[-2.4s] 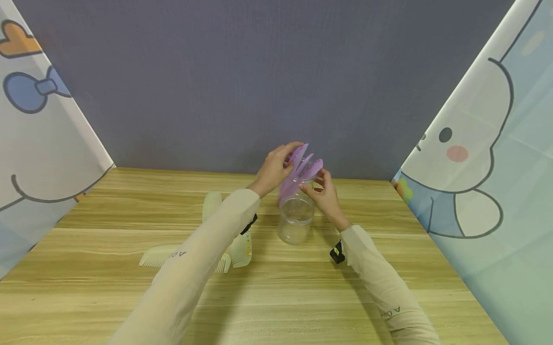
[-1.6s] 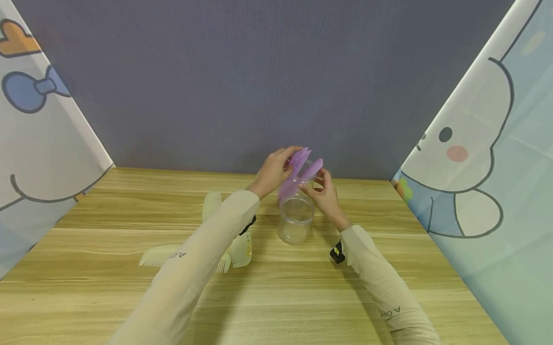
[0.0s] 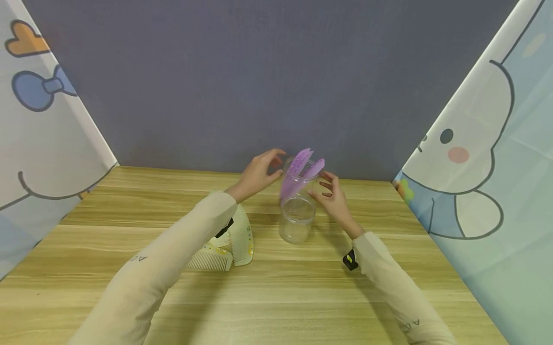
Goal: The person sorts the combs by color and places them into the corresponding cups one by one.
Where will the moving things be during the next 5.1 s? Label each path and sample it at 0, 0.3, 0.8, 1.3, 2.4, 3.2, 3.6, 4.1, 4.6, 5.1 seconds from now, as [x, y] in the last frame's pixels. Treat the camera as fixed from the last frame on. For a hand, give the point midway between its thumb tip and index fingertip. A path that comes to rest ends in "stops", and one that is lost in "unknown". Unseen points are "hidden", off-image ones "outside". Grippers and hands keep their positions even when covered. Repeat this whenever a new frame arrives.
cream comb: [242, 235] [242, 235] [242, 235] [242, 235] [242, 235] [241, 228] [239, 226] [238, 224] [240, 219] [241, 212]
left hand: [283, 162] [275, 169] [259, 186] [244, 201] [234, 212] [235, 212] [234, 209] [232, 206] [234, 198] [239, 186]
right hand: [318, 182] [321, 187] [320, 200] [314, 210] [306, 215] stops

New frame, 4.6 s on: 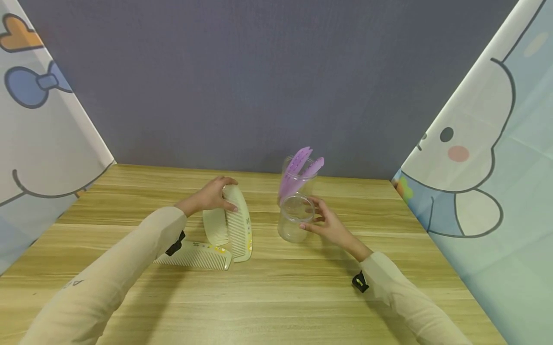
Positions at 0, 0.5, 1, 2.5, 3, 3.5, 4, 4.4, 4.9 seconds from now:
cream comb: [239, 222] [241, 216] [244, 203] [276, 163] [293, 172] [294, 190] [293, 199] stops
left hand: [233, 197] [238, 185] [243, 173] [272, 135] [290, 146] [295, 165] [294, 173] [291, 175] [288, 176]

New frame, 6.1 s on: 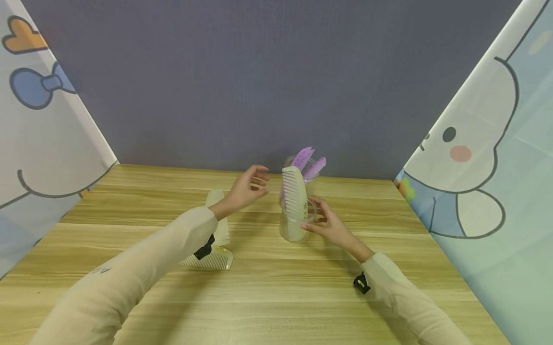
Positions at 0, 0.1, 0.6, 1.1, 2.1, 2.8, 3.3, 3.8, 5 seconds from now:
cream comb: [220, 225] [220, 225] [220, 225] [220, 225] [216, 216] [216, 216] [217, 215] [218, 215] [219, 207]
left hand: [267, 181] [263, 183] [241, 189] [223, 193] [214, 194] [217, 196] [217, 194] [217, 192] [217, 177]

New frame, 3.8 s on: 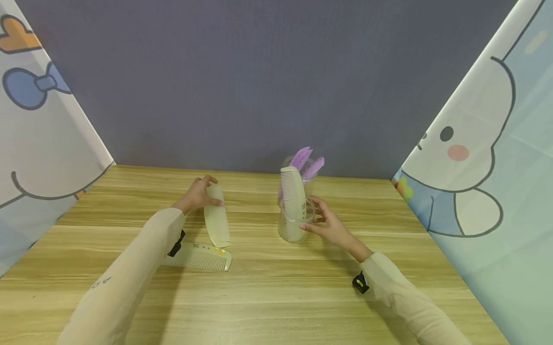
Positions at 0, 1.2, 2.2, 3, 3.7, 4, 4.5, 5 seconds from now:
cream comb: [216, 216] [217, 207] [223, 197] [236, 182] [250, 166] [258, 160] [274, 159] [287, 174]
left hand: [215, 193] [215, 177] [220, 166] [231, 153] [249, 135] [258, 127] [273, 126] [285, 141]

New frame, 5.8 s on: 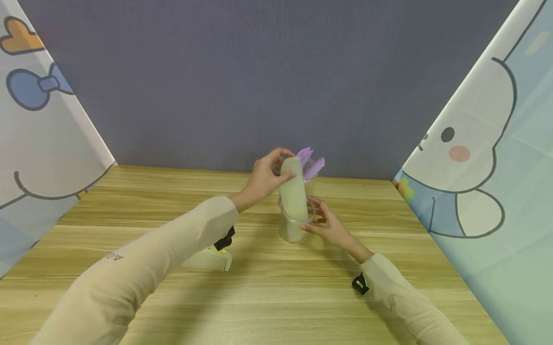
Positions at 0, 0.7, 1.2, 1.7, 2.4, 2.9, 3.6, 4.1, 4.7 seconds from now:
left hand: [295, 165] [295, 173] [292, 173] [290, 173] [275, 181] [255, 207] [232, 236] [221, 253] [217, 261]

